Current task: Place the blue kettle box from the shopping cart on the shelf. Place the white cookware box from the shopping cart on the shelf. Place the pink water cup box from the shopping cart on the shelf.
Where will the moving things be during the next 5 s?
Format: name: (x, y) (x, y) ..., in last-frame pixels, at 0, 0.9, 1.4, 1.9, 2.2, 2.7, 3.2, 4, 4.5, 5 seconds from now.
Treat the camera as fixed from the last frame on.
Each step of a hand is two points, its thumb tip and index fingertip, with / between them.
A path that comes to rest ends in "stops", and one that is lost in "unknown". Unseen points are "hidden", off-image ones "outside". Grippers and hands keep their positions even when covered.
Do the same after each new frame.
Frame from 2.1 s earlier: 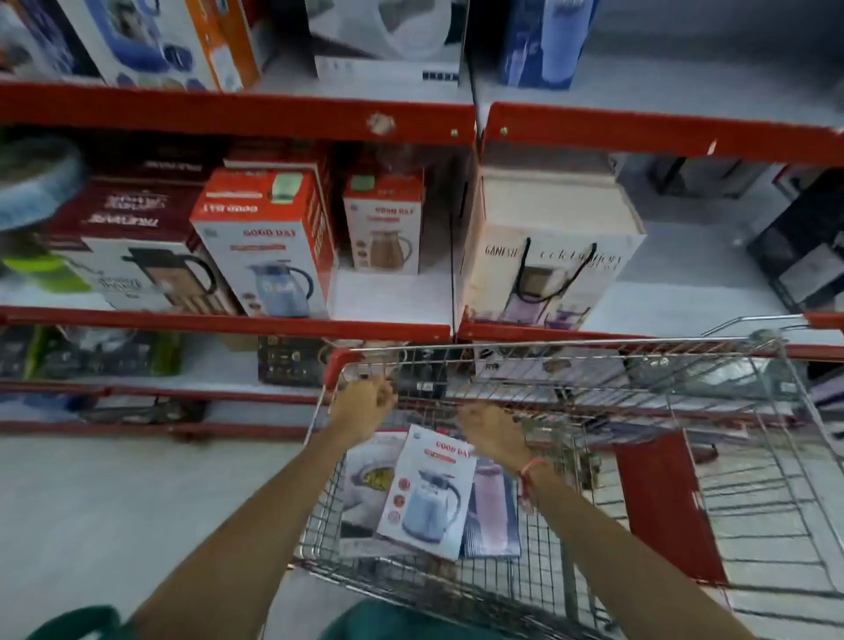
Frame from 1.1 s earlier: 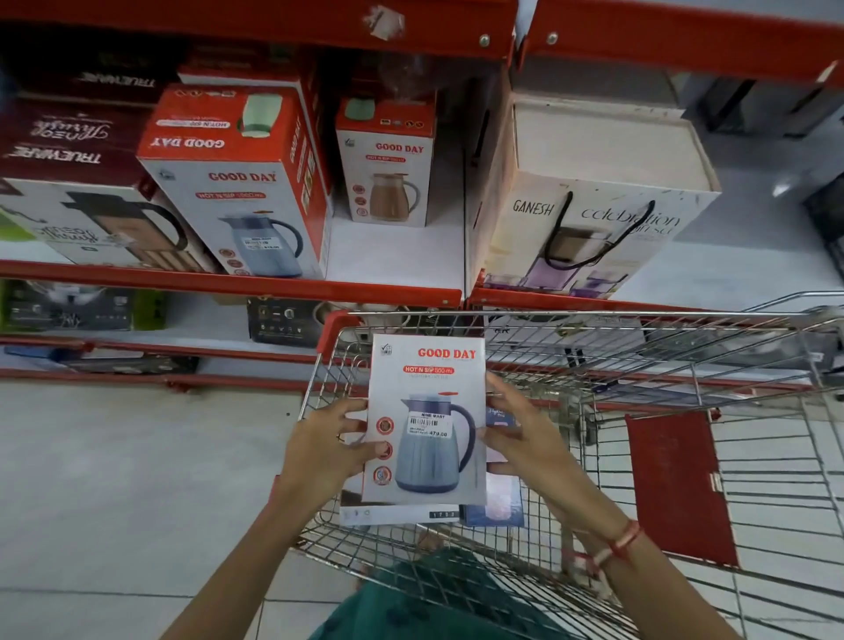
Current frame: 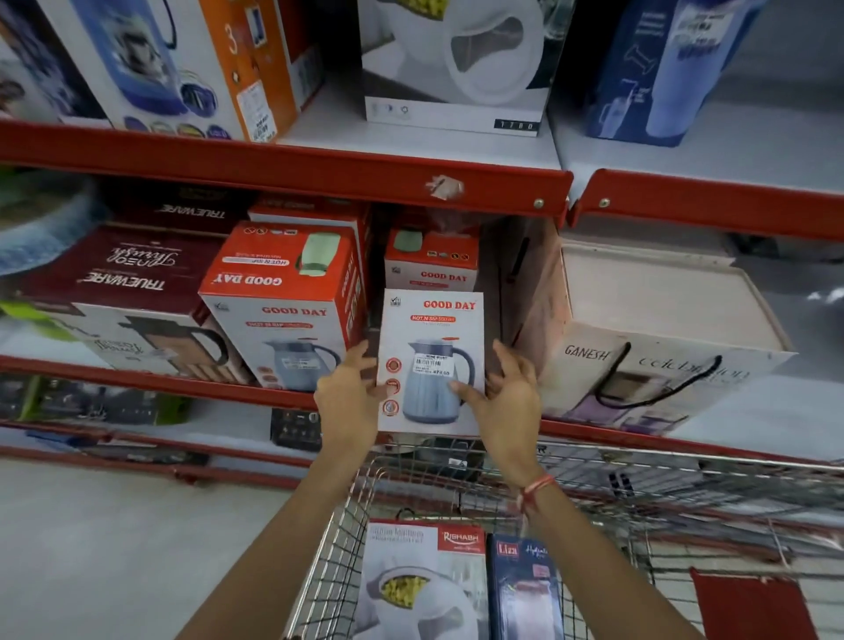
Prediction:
Good Day blue kettle box: (430, 362) (423, 335) stops
white Rishabh casserole box: (423, 587) (423, 587) (423, 587) (422, 603) (421, 610) (447, 632) (485, 394) (455, 36) (435, 66) (435, 66)
left hand: (390, 386)/(365, 346) (387, 374)/(369, 361) (388, 439)/(379, 413) (381, 622)/(365, 598) (370, 627)/(361, 610) outside/(347, 621) (360, 463)/(352, 388) (366, 41)/outside (372, 73)/(341, 26) (469, 443)/(472, 428)
right hand: (449, 384)/(491, 344) (455, 381)/(471, 371) (474, 461)/(474, 464) (465, 605)/(476, 598) (462, 607)/(476, 591) outside/(555, 603) (606, 476)/(667, 384) (557, 54)/outside (576, 92)/(608, 51) (551, 466)/(548, 460)

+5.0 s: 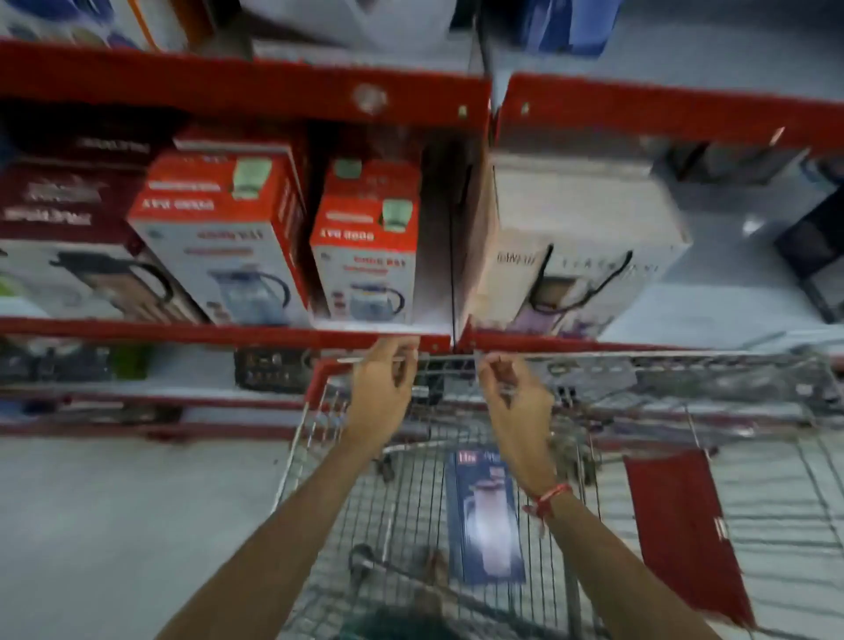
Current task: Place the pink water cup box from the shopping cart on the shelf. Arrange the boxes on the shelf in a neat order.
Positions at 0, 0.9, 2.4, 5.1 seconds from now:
Liza pink water cup box: (487, 516) (477, 498) outside outside
left hand: (413, 353)/(416, 342) (456, 510)/(447, 472) outside outside
right hand: (484, 364)/(483, 361) (513, 511)/(512, 471) outside outside

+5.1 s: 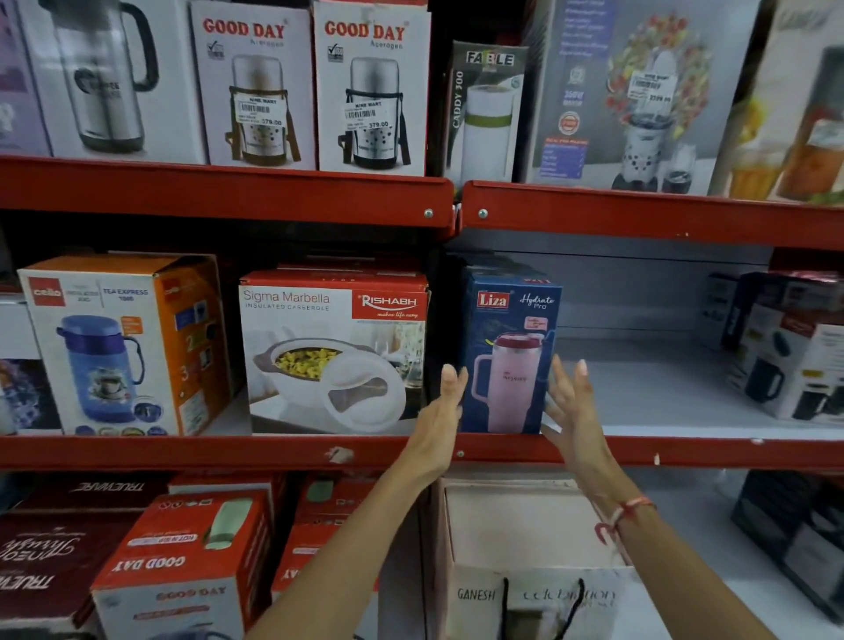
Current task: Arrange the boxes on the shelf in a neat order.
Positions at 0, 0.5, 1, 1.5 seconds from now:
Good Day blue kettle box: (301, 561) (301, 561) (323, 611) outside
left hand: (456, 368)/(463, 364) (418, 399)/(442, 397) (275, 551)/(309, 572) (261, 592)/(290, 599)
right hand: (580, 355)/(554, 349) (549, 404)/(556, 377) (356, 564)/(376, 550) (346, 594)/(365, 575)

